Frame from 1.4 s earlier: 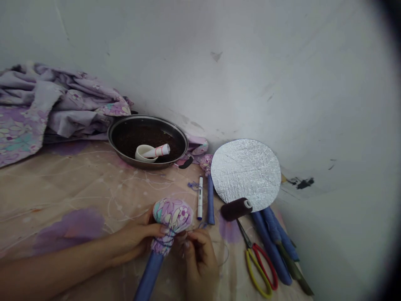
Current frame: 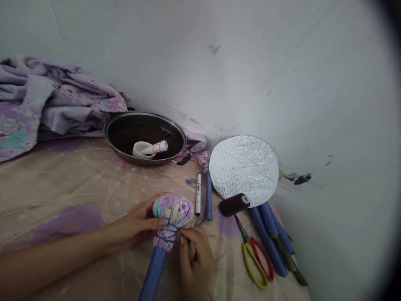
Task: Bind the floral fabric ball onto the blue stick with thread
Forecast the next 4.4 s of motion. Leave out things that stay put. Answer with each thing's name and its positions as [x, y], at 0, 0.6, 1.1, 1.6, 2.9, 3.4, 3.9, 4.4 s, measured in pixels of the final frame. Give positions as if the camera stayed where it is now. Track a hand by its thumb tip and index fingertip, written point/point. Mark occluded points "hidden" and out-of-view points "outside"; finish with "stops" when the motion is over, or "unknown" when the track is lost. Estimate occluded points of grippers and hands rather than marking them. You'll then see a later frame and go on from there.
left hand: [168, 225]/[177, 199] [161, 223]/[174, 195] [159, 220]/[166, 217] [164, 223]/[170, 213] [170, 226]/[175, 200] [169, 227]/[174, 201] [170, 228]/[173, 200] [169, 225]/[174, 200]
right hand: [183, 237]/[175, 238] [186, 239]/[176, 238] stops

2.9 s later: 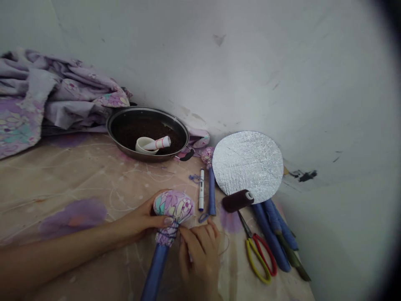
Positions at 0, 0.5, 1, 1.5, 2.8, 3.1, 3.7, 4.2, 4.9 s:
left hand: [174, 221]/[178, 196] [173, 221]/[178, 196] [174, 223]/[176, 196] [172, 220]/[177, 196] [169, 228]/[177, 196] [169, 228]/[177, 197] [166, 227]/[175, 198] stops

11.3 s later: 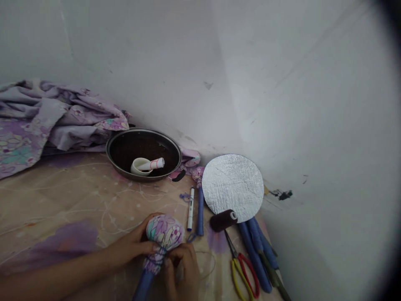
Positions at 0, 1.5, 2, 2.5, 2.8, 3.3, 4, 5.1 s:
needle with dark thread: [166, 255] [166, 245] [166, 246] [173, 235] [211, 220] [214, 223] [218, 227] [173, 240]
right hand: [173, 258]/[167, 263] [176, 246]/[162, 253] [174, 248]/[162, 251] [181, 234]/[169, 243] [214, 222]/[209, 226] unknown

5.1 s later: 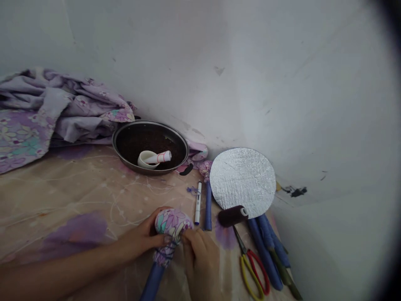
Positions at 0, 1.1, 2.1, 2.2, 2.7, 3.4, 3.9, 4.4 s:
needle with dark thread: [182, 234] [177, 243] [177, 242] stops
left hand: [166, 241]/[173, 213] [170, 233]/[171, 210] [166, 235]/[170, 212] [165, 236]/[170, 212] [165, 234]/[169, 212] stops
right hand: [188, 238]/[177, 240] [185, 249]/[172, 253] [186, 252]/[169, 250] [186, 253]/[170, 250] [184, 254]/[170, 253] [181, 252]/[169, 255] [180, 247]/[169, 252] [181, 245]/[171, 250]

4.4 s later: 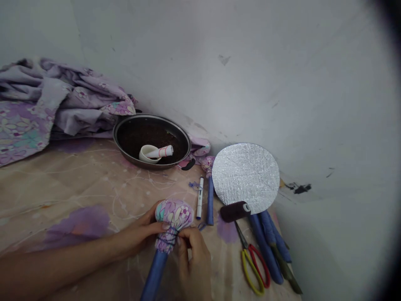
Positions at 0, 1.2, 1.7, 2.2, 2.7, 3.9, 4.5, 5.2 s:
needle with dark thread: [177, 233] [175, 237] [175, 237] [176, 236] [178, 234] [177, 228] [194, 218] [299, 255]
right hand: [183, 239]/[173, 243] [178, 241]/[169, 243] [178, 240]/[170, 243] [179, 239]/[172, 242] [183, 232]/[175, 240] [186, 225]/[174, 237] [201, 214]/[195, 224] [356, 245]/[312, 243]

